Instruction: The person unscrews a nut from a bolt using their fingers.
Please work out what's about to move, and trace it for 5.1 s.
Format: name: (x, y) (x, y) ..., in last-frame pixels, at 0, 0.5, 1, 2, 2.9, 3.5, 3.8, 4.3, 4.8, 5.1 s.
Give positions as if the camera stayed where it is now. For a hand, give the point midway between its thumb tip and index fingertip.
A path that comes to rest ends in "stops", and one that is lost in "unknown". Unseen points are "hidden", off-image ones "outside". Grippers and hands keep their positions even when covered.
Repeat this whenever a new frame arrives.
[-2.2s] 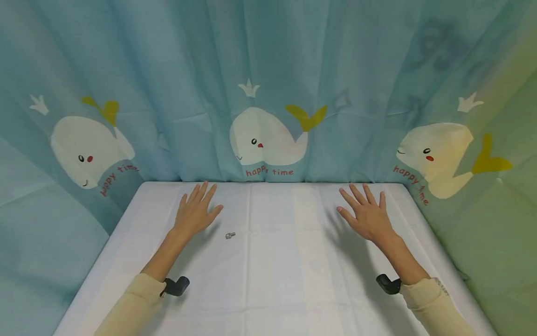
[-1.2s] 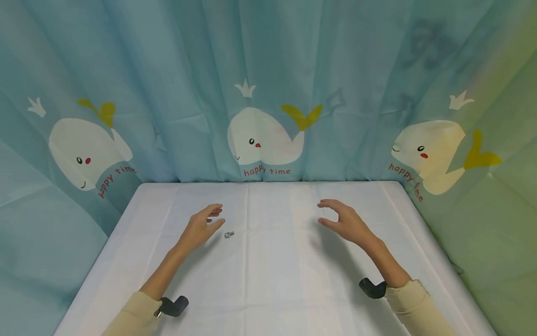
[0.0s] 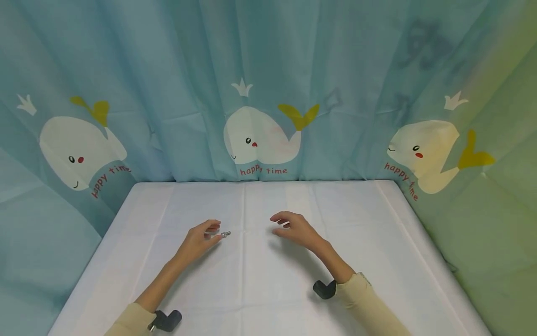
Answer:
silver metal bolt: (226, 234) (226, 234) (226, 234) (227, 234) (232, 228) (243, 217) (251, 211) (266, 206) (281, 203) (283, 202)
silver hex nut: (225, 234) (225, 234) (225, 234) (226, 234) (232, 228) (244, 217) (253, 211) (268, 206) (282, 203) (285, 202)
left hand: (220, 232) (220, 233) (219, 235) (223, 236) (230, 230) (242, 219) (250, 212) (265, 207) (279, 205) (283, 204)
right hand: (272, 227) (247, 231) (233, 232) (229, 235) (233, 230) (245, 218) (254, 212) (269, 208) (283, 205) (286, 203)

